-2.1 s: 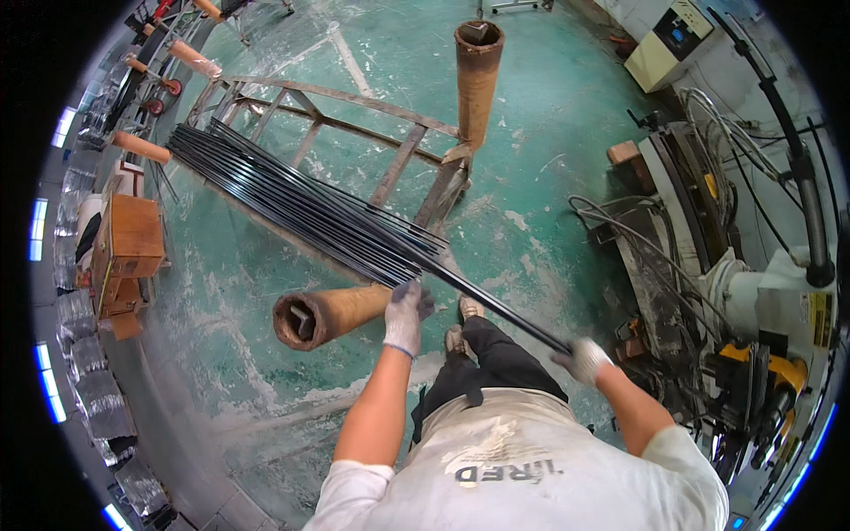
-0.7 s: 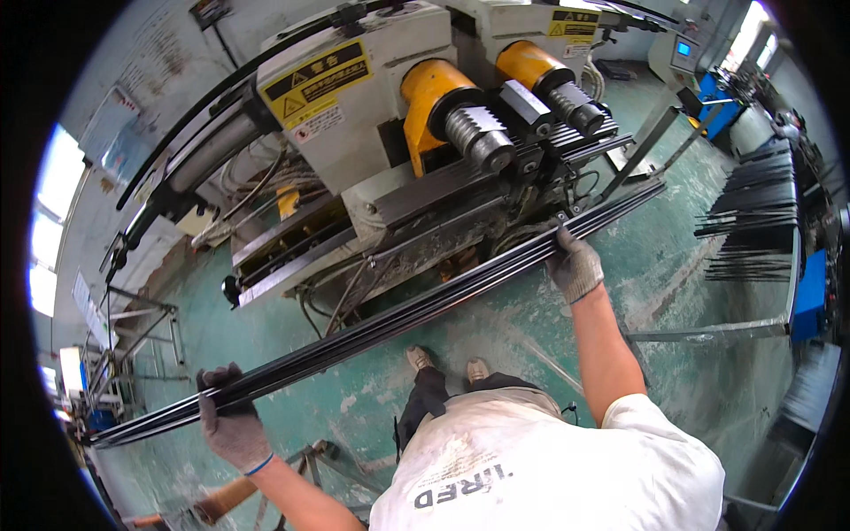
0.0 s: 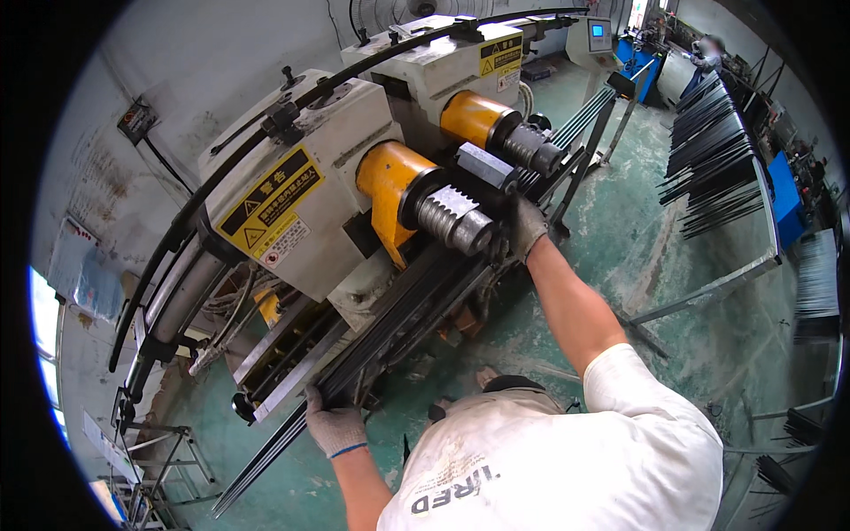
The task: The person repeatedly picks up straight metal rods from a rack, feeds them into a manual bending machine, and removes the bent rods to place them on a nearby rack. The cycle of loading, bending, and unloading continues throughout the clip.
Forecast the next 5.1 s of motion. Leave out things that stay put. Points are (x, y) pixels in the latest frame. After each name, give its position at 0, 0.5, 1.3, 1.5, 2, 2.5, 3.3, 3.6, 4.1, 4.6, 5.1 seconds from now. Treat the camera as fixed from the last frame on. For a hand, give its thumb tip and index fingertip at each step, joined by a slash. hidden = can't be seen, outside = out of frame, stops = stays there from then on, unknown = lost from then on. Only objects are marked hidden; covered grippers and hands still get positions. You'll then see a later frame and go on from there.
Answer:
bundle of black metal rods: (458, 263) (471, 231) (474, 245) (456, 258) (436, 266) (438, 272) (504, 286) (489, 271) (480, 224) (488, 209) (495, 212)
left hand: (303, 387)/(313, 374) (271, 413)/(276, 401) (290, 391)/(294, 375) (308, 375)/(312, 357) (231, 467)/(232, 451) (215, 487)/(214, 468) (330, 439)/(335, 425) (307, 422)/(314, 405) (297, 415)/(304, 382) (265, 399)/(269, 377) (167, 298)/(172, 280)
right hand: (503, 191)/(492, 192) (494, 196)/(487, 201) (546, 241)/(539, 242) (528, 253)/(525, 250) (533, 301)/(531, 307) (537, 334)/(535, 342) (535, 290)/(539, 294) (526, 297)/(527, 299) (542, 250)/(538, 246) (518, 181)/(508, 180) (492, 169)/(488, 166)

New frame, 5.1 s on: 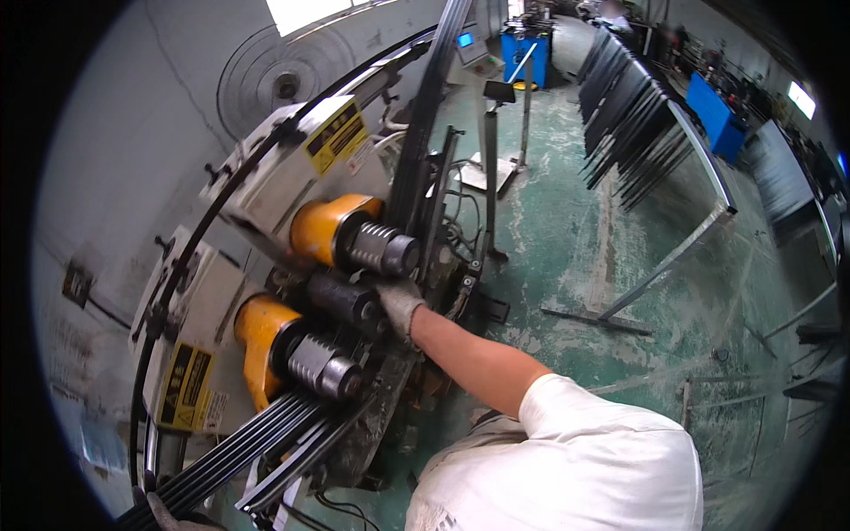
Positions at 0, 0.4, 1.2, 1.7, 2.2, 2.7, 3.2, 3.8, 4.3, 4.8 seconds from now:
bundle of black metal rods: (365, 339) (381, 319) (374, 323) (377, 328) (373, 336) (368, 334) (362, 324) (358, 324) (419, 389) outside
left hand: (150, 496)/(148, 478) (126, 368)/(119, 355) (169, 290)/(149, 272) (171, 283)/(149, 270) (167, 283)/(144, 272) (145, 307)/(131, 298) (138, 325)/(131, 329) (147, 350)/(151, 321) (256, 522)/(236, 521) unknown
right hand: (363, 276)/(364, 269) (360, 276)/(364, 256) (364, 279)/(365, 263) (362, 276)/(362, 261) (362, 277)/(363, 258) (373, 293)/(368, 287) (371, 292)/(367, 285) (376, 282)/(371, 275) (427, 306)/(422, 298) outside

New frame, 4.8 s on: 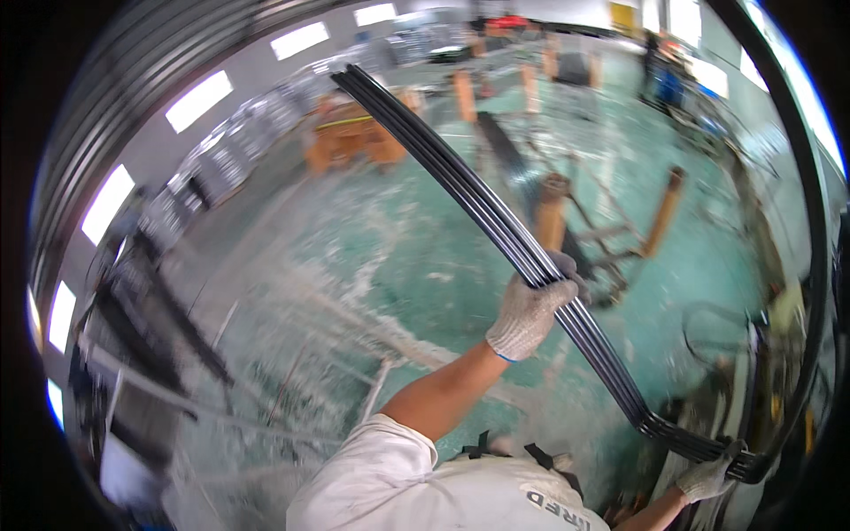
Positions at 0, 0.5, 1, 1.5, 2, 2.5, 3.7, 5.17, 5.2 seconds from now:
bundle of black metal rods: (693, 447) (421, 252) (139, 215) hidden hidden hidden hidden hidden hidden
bundle of black metal rods: hidden hidden hidden hidden hidden hidden (571, 306) (665, 421) (670, 429)
left hand: (572, 289)/(571, 270) (239, 308)/(235, 300) (150, 340)/(150, 336) (289, 354)/(299, 354) (469, 173)/(467, 172) (551, 182)/(547, 180) (553, 285)/(552, 294) (696, 271)/(698, 277) (709, 283)/(710, 289)
right hand: (739, 443)/(738, 441) (473, 180)/(485, 182) (118, 223)/(124, 213) (391, 328)/(387, 321) (579, 282)/(590, 284) (573, 272)/(583, 280) (600, 427)/(604, 440) outside outside

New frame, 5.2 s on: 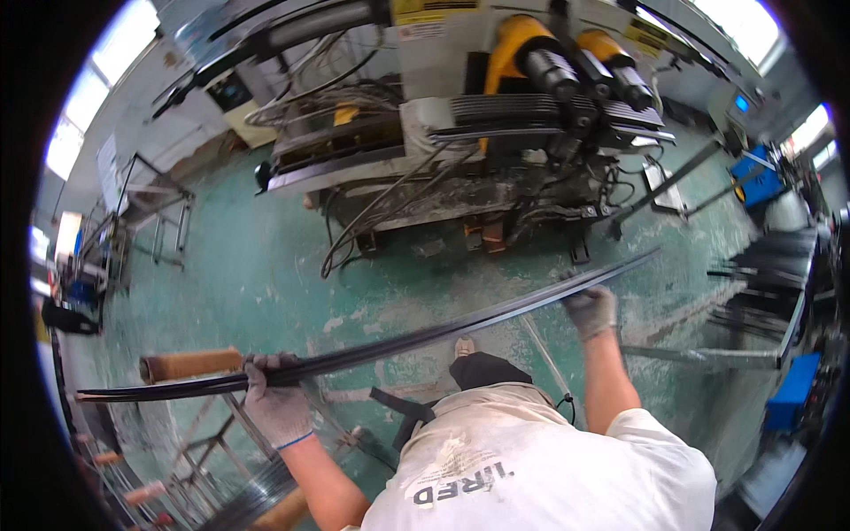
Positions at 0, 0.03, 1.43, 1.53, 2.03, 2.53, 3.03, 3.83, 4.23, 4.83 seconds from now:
bundle of black metal rods: (432, 333) (437, 321) (562, 131) (574, 130) (567, 131) (562, 89) (503, 79) (399, 54) (449, 37) (518, 55)
left hand: (246, 375)/(250, 365) (252, 356)/(257, 345) (353, 119)/(365, 117) (339, 121)/(352, 116) (381, 115)/(394, 111) (362, 120)/(372, 117) (299, 136)/(312, 129) (205, 175)/(218, 167) (205, 179)/(219, 170) (289, 226)/(310, 223)
right hand: (595, 286)/(591, 274) (582, 283)/(575, 270) (603, 113)/(588, 115) (596, 117)/(583, 119) (603, 117)/(588, 120) (607, 181)/(598, 186) (546, 186)/(546, 185) (453, 159)/(449, 147) (366, 81)/(361, 66) (429, 113)/(414, 105)

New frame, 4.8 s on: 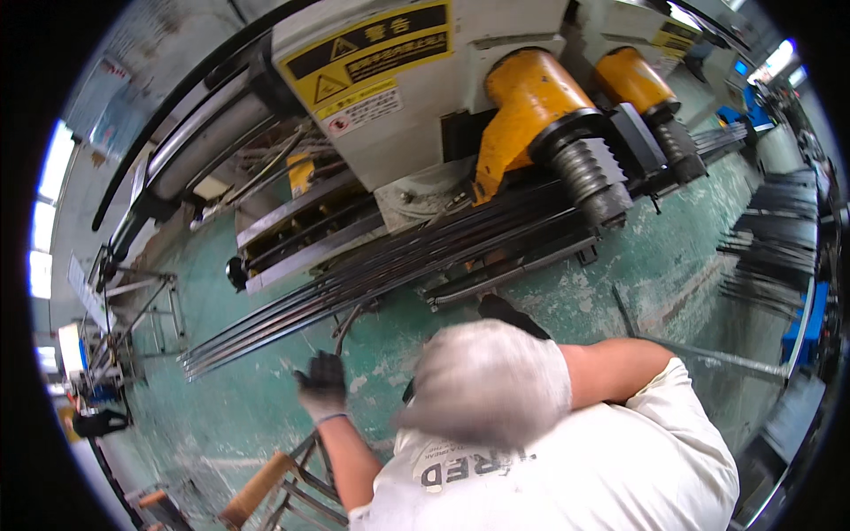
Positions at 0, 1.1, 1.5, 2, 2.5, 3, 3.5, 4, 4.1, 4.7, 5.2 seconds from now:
bundle of black metal rods: (551, 206) (652, 188) (673, 192) (731, 215) (738, 220) (738, 219) (741, 220) (742, 220) (740, 221) (724, 200) (735, 191)
left hand: (291, 369)/(309, 352) (296, 295)/(311, 266) (262, 282)/(261, 257) (249, 2)/(255, 0) outside outside outside outside outside outside outside
right hand: (440, 424)/(413, 409) (641, 177)/(627, 177) (645, 163)/(628, 156) (634, 142)/(626, 135) (637, 144)/(630, 136) (627, 146)/(628, 135) (635, 146)/(628, 137) (629, 147)/(626, 139) (627, 146)/(624, 138) (608, 157)/(602, 148) (610, 160)/(606, 150)

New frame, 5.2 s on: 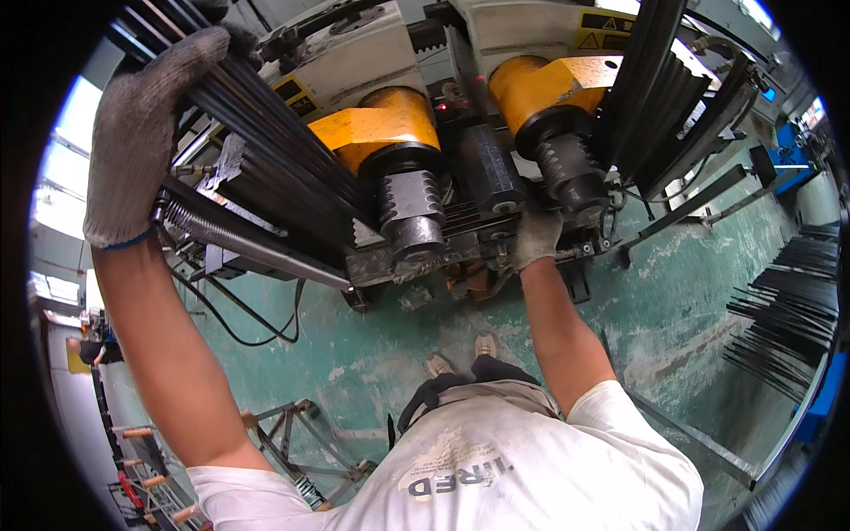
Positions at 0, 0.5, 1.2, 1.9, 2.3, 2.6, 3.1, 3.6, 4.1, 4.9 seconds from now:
bundle of black metal rods: (486, 216) (457, 238) outside outside outside hidden hidden hidden hidden hidden
left hand: (194, 79)/(230, 53) (208, 68)/(220, 53) outside unknown
right hand: (519, 189)/(521, 179) (529, 186)/(524, 179) (354, 404)/(362, 387) outside unknown

